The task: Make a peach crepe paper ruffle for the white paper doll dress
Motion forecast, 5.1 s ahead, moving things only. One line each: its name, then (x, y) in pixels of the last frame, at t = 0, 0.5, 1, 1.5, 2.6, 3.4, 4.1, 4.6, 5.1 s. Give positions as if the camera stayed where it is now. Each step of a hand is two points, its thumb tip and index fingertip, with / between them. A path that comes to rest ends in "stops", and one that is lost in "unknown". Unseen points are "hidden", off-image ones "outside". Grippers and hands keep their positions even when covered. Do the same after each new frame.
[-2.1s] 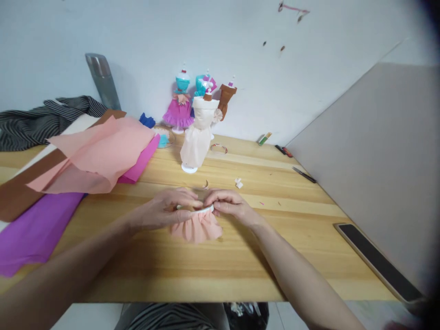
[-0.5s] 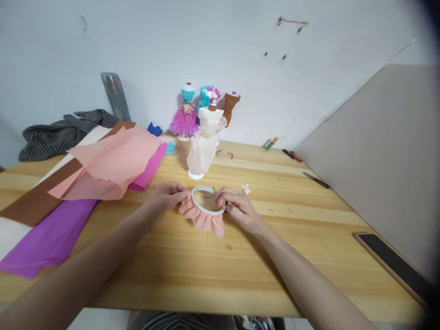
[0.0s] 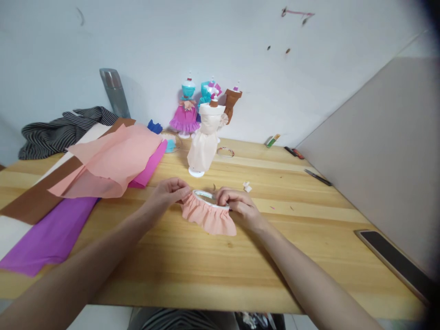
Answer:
peach crepe paper ruffle: (208, 216) (212, 227) (198, 206) (197, 211) (197, 229) (197, 231) (199, 233) (198, 233) (195, 236)
white tape roll: (210, 200) (211, 209) (200, 192) (196, 196) (199, 212) stops
blue thread snips: hidden hidden (232, 207) (235, 195) (216, 217) (215, 219) (216, 219) (221, 214) (214, 222)
left hand: (193, 187)/(189, 192) (196, 212)/(195, 217) (186, 193)/(184, 198) (184, 201)/(184, 205) (188, 214)/(188, 218) (190, 216)/(189, 219) (190, 219)/(189, 222) (190, 219)/(188, 224) (191, 221)/(188, 228)
right hand: (228, 207)/(225, 211) (226, 207)/(220, 208) (236, 211)/(232, 206) (237, 197)/(235, 196) (218, 222)/(207, 211) (215, 224)/(203, 216) (215, 225)/(206, 220) (219, 221)/(210, 215) (213, 227)/(203, 219)

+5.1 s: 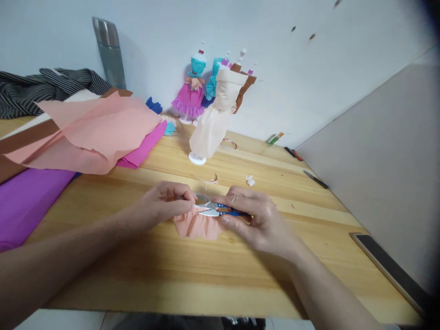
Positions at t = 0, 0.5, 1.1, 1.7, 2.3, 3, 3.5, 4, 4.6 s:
peach crepe paper ruffle: (197, 225) (197, 225) (197, 225) (198, 227) (203, 227) (199, 214) (199, 219) stops
white tape roll: (203, 201) (202, 202) (201, 202) (202, 205) (206, 206) (198, 192) (198, 198) (198, 200) (202, 201)
blue thread snips: (223, 210) (222, 209) (221, 209) (220, 209) (225, 202) (237, 195) (234, 202) (233, 203) (236, 198)
left hand: (193, 207)/(188, 215) (192, 208)/(188, 215) (192, 207)/(190, 215) (192, 208)/(190, 216) (193, 208)/(188, 215) (178, 195)/(182, 198) (181, 199)/(183, 201) (182, 197)/(182, 201) (179, 201)/(184, 202)
right hand: (221, 216)/(208, 206) (221, 215)/(208, 204) (220, 216)/(205, 204) (219, 216)/(206, 205) (222, 208)/(212, 202) (235, 202)/(222, 195) (230, 210)/(215, 199) (230, 211)/(216, 199) (231, 203)/(219, 198)

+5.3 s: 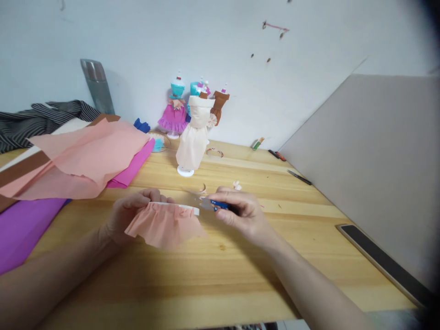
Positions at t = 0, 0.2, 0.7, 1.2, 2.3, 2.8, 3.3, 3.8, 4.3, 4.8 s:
peach crepe paper ruffle: (164, 226) (166, 226) (166, 231) (176, 248) (195, 235) (191, 230) (192, 216) (188, 208) (190, 207) (192, 196)
white tape roll: (177, 207) (177, 207) (179, 211) (182, 222) (199, 209) (197, 207) (197, 197) (202, 192) (206, 187) (211, 179)
blue thread snips: (218, 205) (214, 210) (212, 210) (206, 209) hidden hidden hidden (213, 212) stops
left hand: (150, 201)/(148, 211) (152, 201)/(150, 210) (153, 203)/(150, 213) (166, 227)/(166, 231) (170, 203)/(173, 212) (178, 210)/(169, 215) (168, 203)/(164, 208) (165, 197)/(161, 202) (171, 198)/(166, 204) (178, 190)/(170, 192)
right hand: (217, 212)/(205, 204) (211, 218)/(198, 209) (210, 215)/(198, 212) (213, 216)/(204, 210) (211, 216)/(209, 225) (219, 215)/(207, 221) (220, 209)/(214, 214) (219, 200)/(204, 199) (211, 195)/(206, 193) (216, 187)/(211, 188)

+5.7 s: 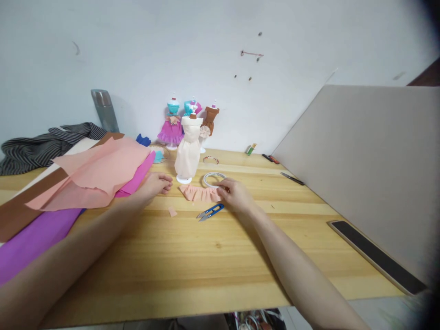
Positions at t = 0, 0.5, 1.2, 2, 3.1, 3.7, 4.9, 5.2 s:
peach crepe paper ruffle: (200, 193) (203, 193) (196, 212) (178, 228) (181, 237) (182, 229) (186, 226) (188, 232)
white tape roll: (214, 180) (215, 177) (197, 196) (192, 213) (185, 212) (188, 210) (194, 205) (190, 208)
left hand: (174, 184)/(172, 182) (189, 191)/(185, 190) (178, 198)/(170, 199) (172, 207)/(170, 206) (182, 215)/(180, 214) (180, 212)/(182, 207) (184, 220)/(183, 228) (182, 217)/(180, 225)
right hand: (220, 189)/(215, 188) (221, 187)/(216, 187) (214, 203)/(209, 205) (207, 218)/(193, 219) (188, 223)/(187, 227) (187, 224)/(191, 225) (195, 222)/(197, 229) (193, 226)/(201, 232)

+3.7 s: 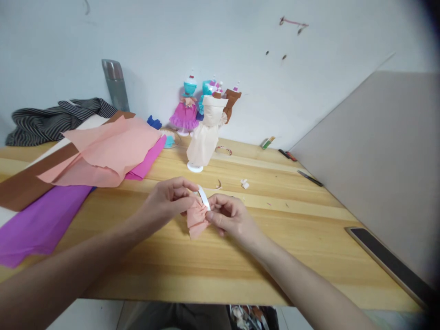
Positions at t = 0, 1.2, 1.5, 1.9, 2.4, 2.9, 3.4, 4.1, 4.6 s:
peach crepe paper ruffle: (197, 218) (200, 216) (201, 222) (198, 221) (203, 216) (206, 211) (208, 207) (210, 203) (212, 200)
white tape roll: (204, 199) (209, 195) (205, 197) (200, 202) (203, 195) (207, 191) (210, 189) (216, 184) (217, 180)
left hand: (195, 201)/(197, 195) (198, 209)/(197, 218) (195, 206)/(193, 214) (201, 204)/(194, 212) (204, 206)/(192, 207) (206, 212)/(203, 198) (208, 221)/(203, 219) (210, 218)/(202, 222) (199, 222)/(193, 228)
right hand: (203, 214)/(205, 215) (209, 213)/(211, 219) (207, 216)/(216, 223) (205, 217)/(202, 218) (206, 206)/(213, 214) (209, 201)/(215, 209) (210, 198)/(216, 207) (214, 187)/(222, 200) (216, 188)/(221, 197)

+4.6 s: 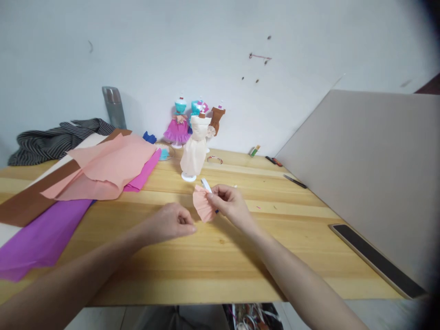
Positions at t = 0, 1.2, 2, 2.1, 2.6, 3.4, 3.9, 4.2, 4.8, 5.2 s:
peach crepe paper ruffle: (203, 204) (220, 191) (226, 182) (225, 182) (217, 190) (206, 209) (207, 213) (210, 214) (208, 202) (206, 194)
white tape roll: (207, 187) (228, 176) (235, 170) (235, 170) (224, 175) (209, 189) (206, 193) (208, 191) (214, 201) (217, 208)
doll mannequin in white paper dress: (196, 148) (195, 148) (197, 149) (197, 149) (186, 147) (191, 147) stops
left hand: (193, 226)/(188, 232) (185, 176)/(185, 174) (190, 182)/(187, 181) (190, 182)/(188, 180) (179, 180)/(181, 184) (209, 200)/(203, 206) (205, 197)/(201, 201) (207, 196)/(203, 201) (196, 189)/(192, 195) (189, 180)/(182, 188)
right hand: (206, 194)/(212, 202) (220, 183)/(227, 189) (230, 177)/(233, 183) (229, 177)/(232, 184) (220, 183)/(224, 190) (204, 201)/(210, 206) (208, 200)/(207, 202) (214, 199)/(210, 200) (217, 202)/(206, 187) (225, 191)/(214, 186)

